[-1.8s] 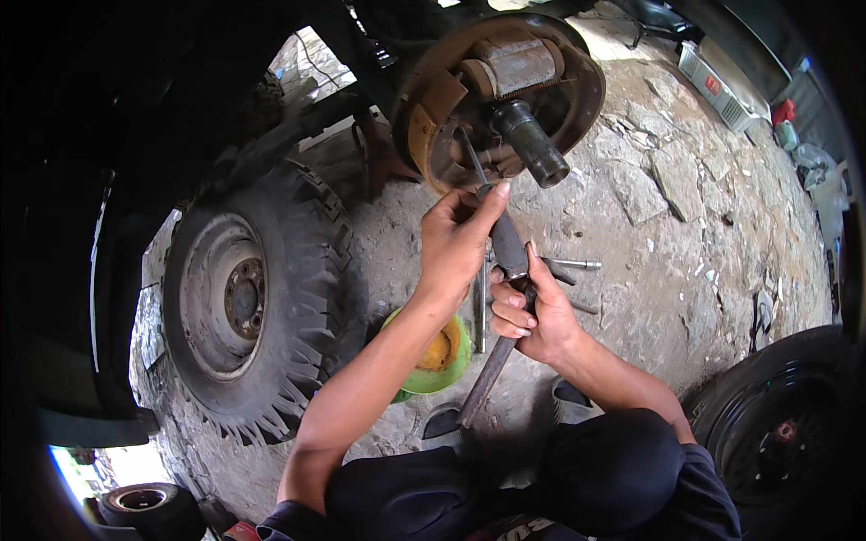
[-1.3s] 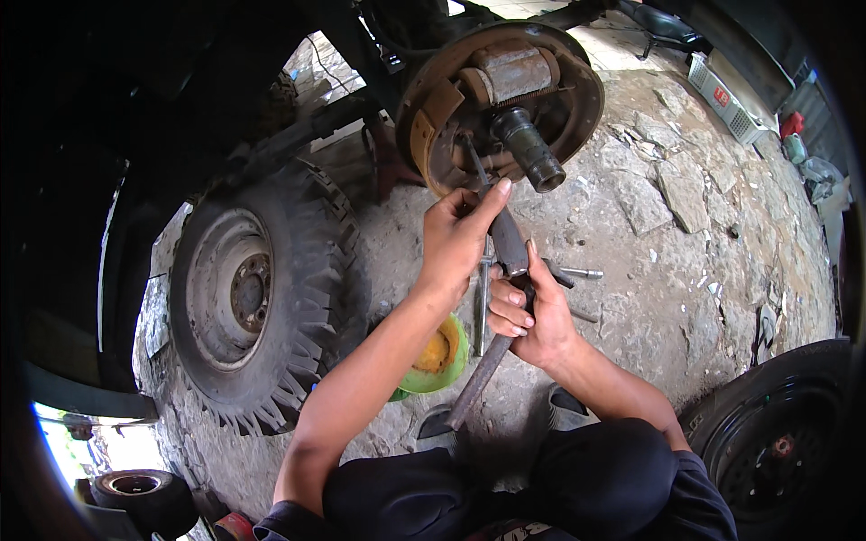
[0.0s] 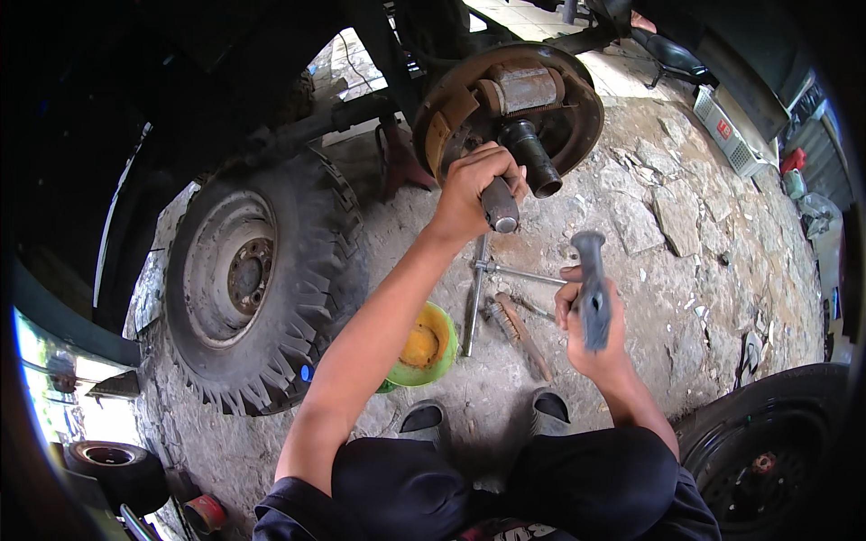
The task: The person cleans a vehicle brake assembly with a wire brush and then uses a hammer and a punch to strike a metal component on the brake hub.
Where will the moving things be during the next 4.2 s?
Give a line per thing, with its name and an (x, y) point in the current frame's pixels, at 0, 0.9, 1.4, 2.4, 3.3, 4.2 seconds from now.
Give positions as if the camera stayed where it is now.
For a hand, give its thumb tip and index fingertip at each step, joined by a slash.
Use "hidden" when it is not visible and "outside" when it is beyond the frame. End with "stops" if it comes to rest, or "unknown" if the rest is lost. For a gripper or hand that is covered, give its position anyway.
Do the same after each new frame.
steel hammer with dark handle: (591, 295) (533, 324) (545, 348) (539, 296) (556, 325) (547, 316)
right hand: (555, 306)/(560, 280) (521, 320)/(526, 295) (523, 339)/(528, 314) (523, 307)/(540, 292) (525, 317)/(541, 300) (531, 317)/(539, 292)

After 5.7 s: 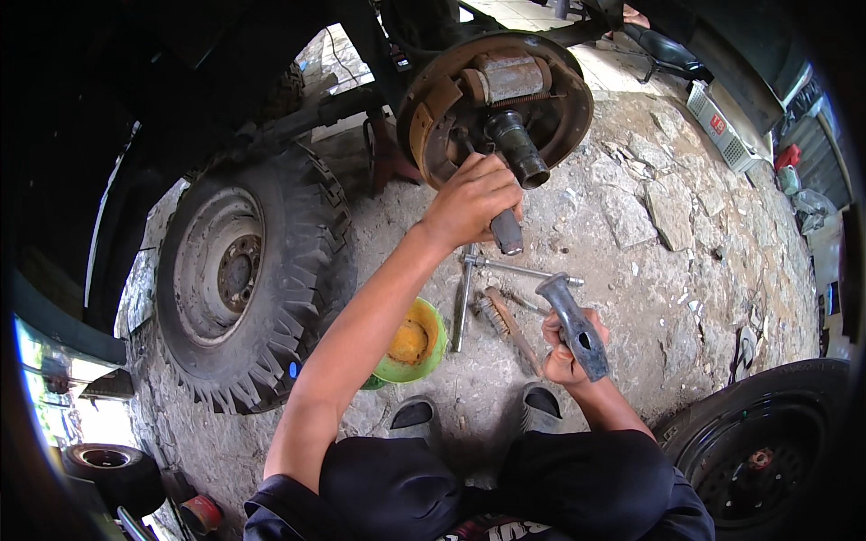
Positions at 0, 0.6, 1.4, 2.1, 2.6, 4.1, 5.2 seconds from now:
steel hammer with dark handle: (574, 329) (560, 312) (540, 296) (560, 266) (553, 255) stops
left hand: (519, 202)/(507, 203) (516, 205)/(510, 203) (515, 195)/(503, 196) (519, 217)/(533, 198) (515, 211)/(524, 193) (514, 210)/(507, 200) (521, 201)/(508, 199)
right hand: (550, 352)/(556, 316) (540, 328)/(554, 302) (523, 305)/(532, 293) (528, 261)/(539, 250) (517, 250)/(525, 240) (509, 258)/(530, 257) (521, 259)/(537, 259)

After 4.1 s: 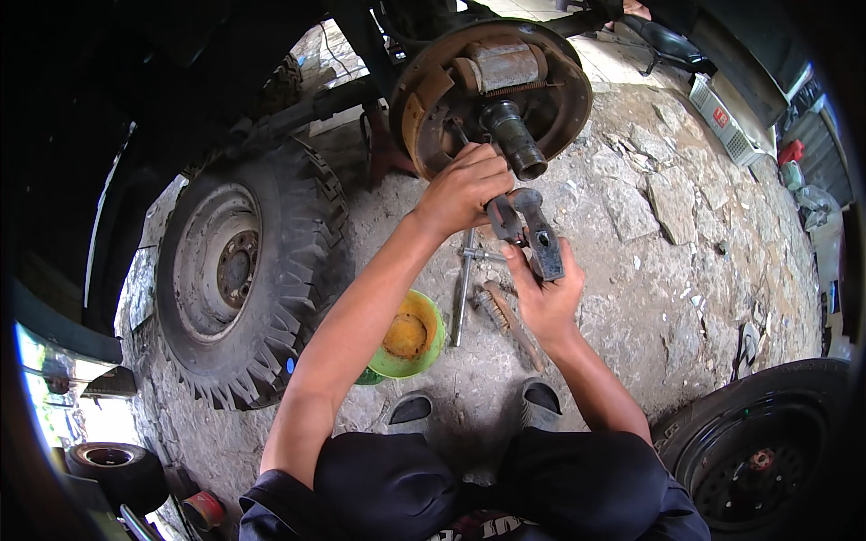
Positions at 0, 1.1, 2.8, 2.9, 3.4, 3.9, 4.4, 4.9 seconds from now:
steel hammer with dark handle: (540, 252) (546, 249) (551, 284) (554, 305) (573, 304) (555, 287) (552, 274) (545, 276)
dark-handled screwdriver punch: (492, 200) (493, 203) (499, 197) (495, 194) (500, 191) (501, 190) (502, 189) (505, 179)
left hand: (511, 202)/(504, 191) (518, 193)/(504, 191) (525, 172)/(503, 181) stops
right hand: (505, 251)/(528, 251) (518, 253)/(535, 252) (526, 301)/(526, 283) (519, 304)/(522, 285) (528, 305)/(529, 290) (522, 300)/(532, 278) (530, 295)/(532, 271) (527, 289)/(530, 281)

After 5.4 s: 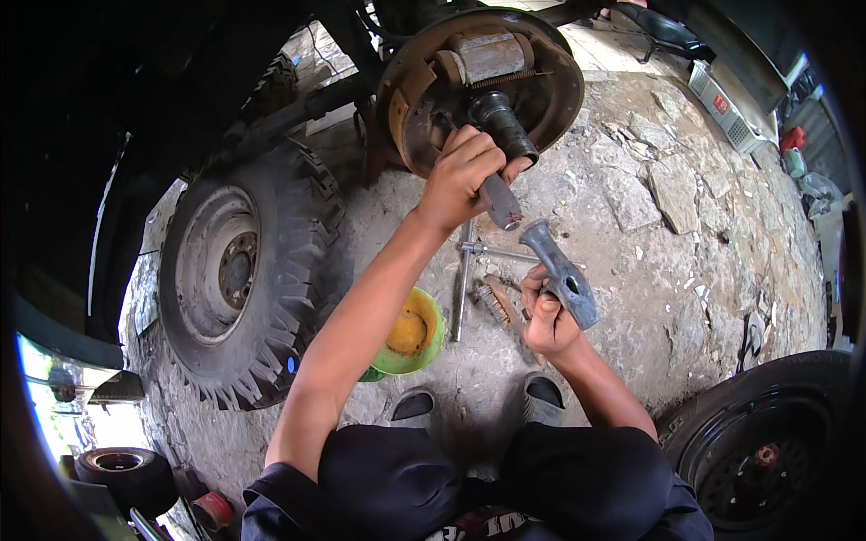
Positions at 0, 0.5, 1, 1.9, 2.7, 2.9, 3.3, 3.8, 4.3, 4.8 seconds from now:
steel hammer with dark handle: (560, 279) (560, 279) (559, 279) (549, 272) (531, 280) (545, 283) stops
right hand: (530, 296)/(530, 276) (534, 298)/(532, 284) (534, 300)/(529, 285) (534, 295)/(533, 280) (516, 296)/(516, 284) (515, 300)/(513, 282) (522, 290)/(522, 277) (528, 310)/(531, 277) (524, 303)/(527, 280) (521, 300)/(525, 280)

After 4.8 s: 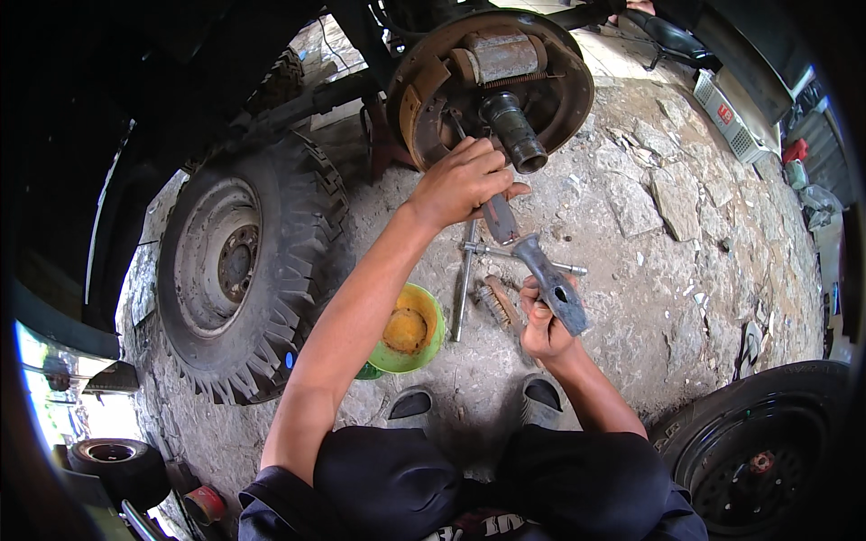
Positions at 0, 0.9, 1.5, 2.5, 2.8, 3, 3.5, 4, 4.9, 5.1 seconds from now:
steel hammer with dark handle: (552, 288) (538, 279) (573, 305) (569, 282) (585, 282) (576, 271) (523, 260) (512, 252) (507, 226) (513, 218)
dark-handled screwdriver punch: (489, 196) (492, 193) (487, 199) (505, 250) (520, 231) (511, 215) (481, 188) (473, 186) (462, 181) (466, 183)
left hand: (518, 194)/(499, 186) (524, 183)/(502, 180) (520, 195)/(497, 187) (492, 266)/(510, 233) (458, 176)/(455, 163) (457, 173)/(463, 174) (475, 154)/(484, 165) (469, 147)/(477, 158) (451, 161)/(451, 156) (480, 195)/(475, 150)
right hand: (526, 301)/(530, 281) (525, 292)/(523, 283) (544, 316)/(543, 290) (540, 273)/(543, 270) (553, 273)/(556, 265) (540, 264)/(549, 253) (489, 250)/(501, 244) (479, 245)/(492, 253) (460, 239)/(488, 232) (459, 237)/(491, 225)

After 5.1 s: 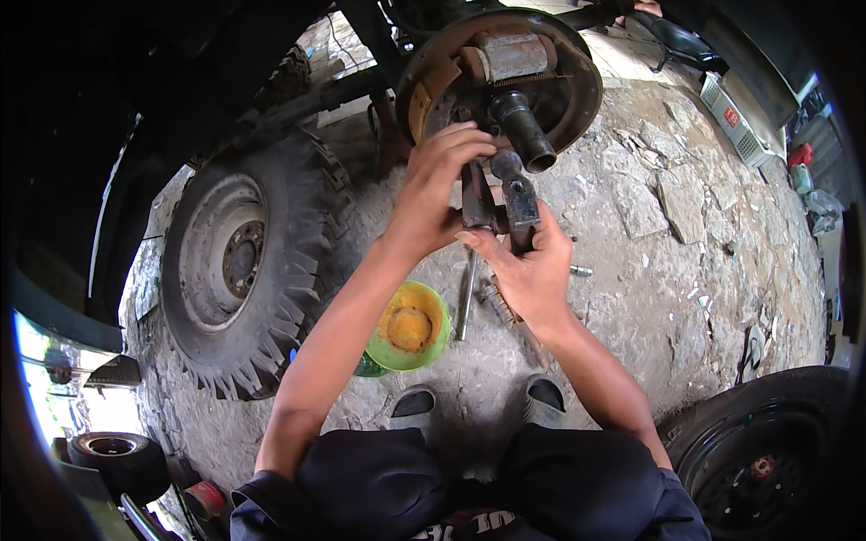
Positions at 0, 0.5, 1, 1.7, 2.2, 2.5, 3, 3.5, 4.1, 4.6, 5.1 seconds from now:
steel hammer with dark handle: (521, 218) (564, 280) (500, 298) (492, 337) (514, 328) (506, 331) (505, 332) (505, 332) (500, 335) (499, 335) (490, 333)
dark-handled screwdriver punch: (475, 181) (469, 184) (466, 177) (467, 186) (480, 196) (474, 195) stops
left hand: (488, 194)/(485, 149) (503, 178)/(508, 156) (508, 165)/(494, 156) (508, 181)/(492, 169) (524, 200)/(494, 185) (517, 198)/(488, 182) (520, 202)/(491, 187) (517, 200)/(489, 186) (513, 199)/(486, 185) stops
right hand: (467, 235)/(499, 225) (506, 289)/(521, 268) (480, 325)/(486, 304) (473, 332)/(479, 309) (492, 334)/(521, 291) (483, 339)/(516, 292) (486, 337)/(514, 291) (487, 339)/(517, 295) (482, 343)/(508, 295) (479, 346)/(496, 297) (487, 324)/(487, 308)

